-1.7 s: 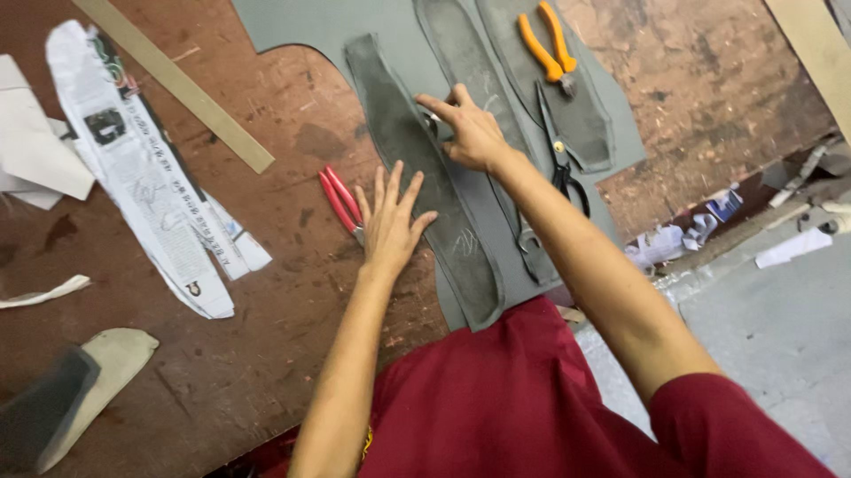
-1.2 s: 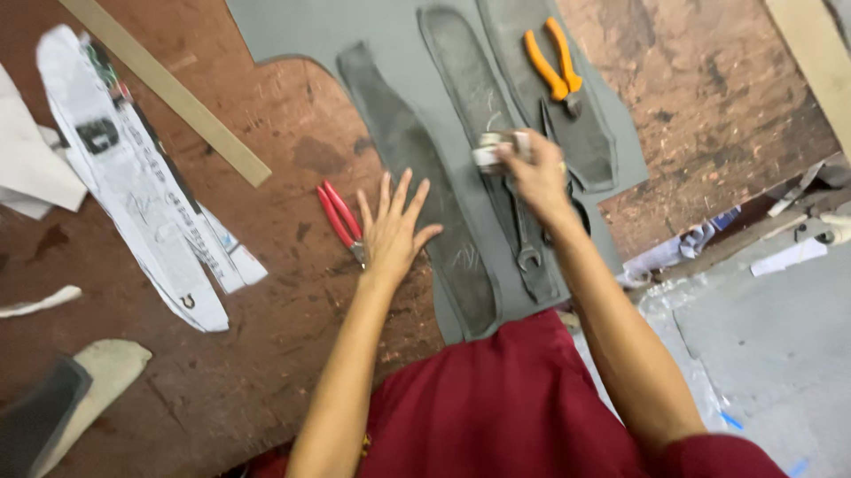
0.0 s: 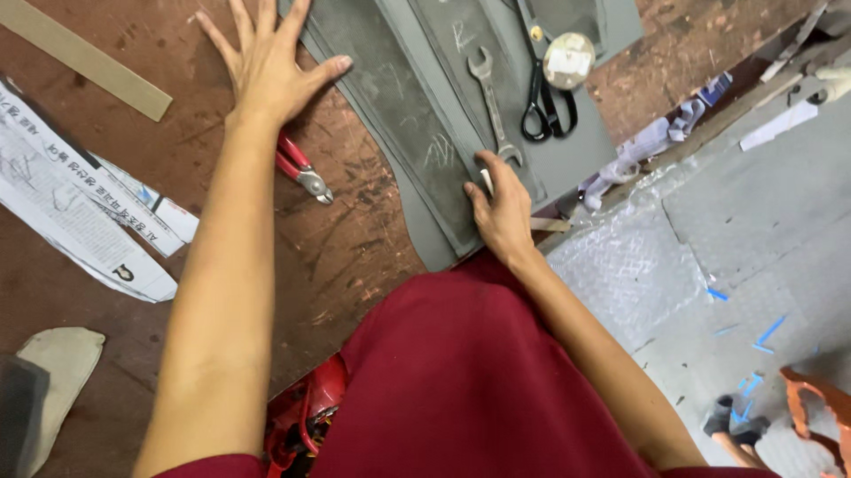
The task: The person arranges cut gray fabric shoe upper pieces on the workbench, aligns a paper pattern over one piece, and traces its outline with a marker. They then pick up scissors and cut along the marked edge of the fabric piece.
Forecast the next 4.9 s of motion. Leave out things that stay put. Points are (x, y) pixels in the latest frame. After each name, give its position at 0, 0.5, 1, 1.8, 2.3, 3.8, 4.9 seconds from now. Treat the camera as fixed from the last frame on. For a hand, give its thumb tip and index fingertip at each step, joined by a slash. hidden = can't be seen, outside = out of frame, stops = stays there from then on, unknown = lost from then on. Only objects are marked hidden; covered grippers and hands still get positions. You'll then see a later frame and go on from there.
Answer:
dark gray curved fabric strip: (388, 90) (407, 104) (405, 95) (410, 112) (413, 110) (392, 101) (392, 101)
steel open-end wrench: (495, 109) (495, 109) (495, 109) (495, 109) (495, 109) (487, 110) (445, 180)
white marking stick: (487, 181) (489, 234) (487, 232) (487, 222) (490, 223) (504, 124) (497, 223)
right hand: (468, 188)/(481, 151) (466, 248)/(481, 188) (464, 245)/(484, 186) (467, 230)/(480, 185) (471, 233)/(484, 192) (492, 135)/(514, 127) (482, 231)/(485, 203)

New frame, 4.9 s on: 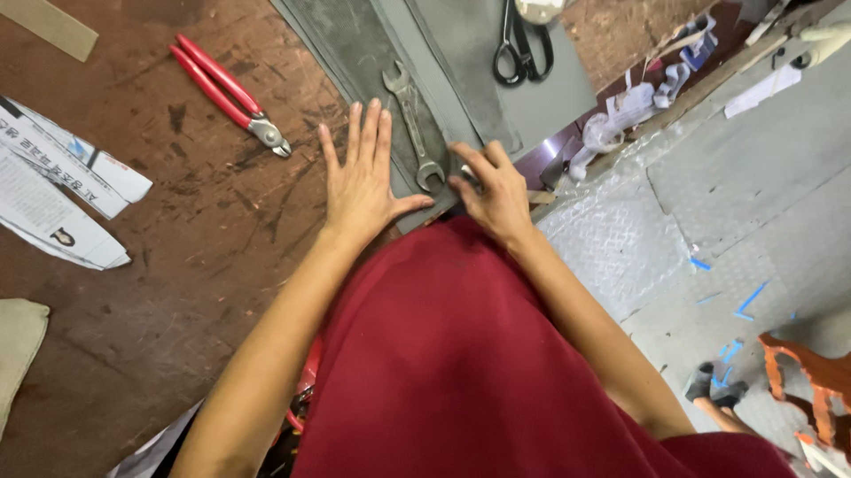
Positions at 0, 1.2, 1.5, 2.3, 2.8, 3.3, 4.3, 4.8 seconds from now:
white marking stick: (468, 173) (462, 179) (454, 187) (461, 164) (466, 148) (463, 107) outside outside
left hand: (430, 205)/(379, 111) (426, 199)/(373, 105) (427, 201)/(376, 108) (429, 202)/(370, 114) (368, 51)/outside outside outside outside
right hand: (453, 182)/(454, 150) (444, 185)/(449, 152) (451, 189)/(447, 155) (460, 203)/(453, 168) (457, 159)/(458, 115) (454, 108)/(448, 56) outside outside

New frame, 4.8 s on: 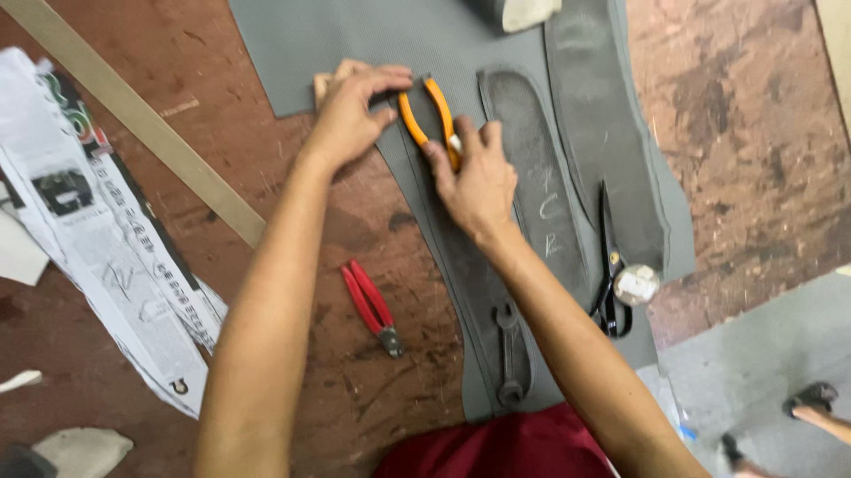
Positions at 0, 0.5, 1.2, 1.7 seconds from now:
orange-handled pliers: (436, 133) (453, 185) hidden hidden
white marking stick: (455, 143) (554, 335) (544, 383) (537, 415)
right hand: (436, 150)/(463, 123) (539, 331)/(543, 309) (528, 405)/(538, 381) (522, 416)/(532, 391)

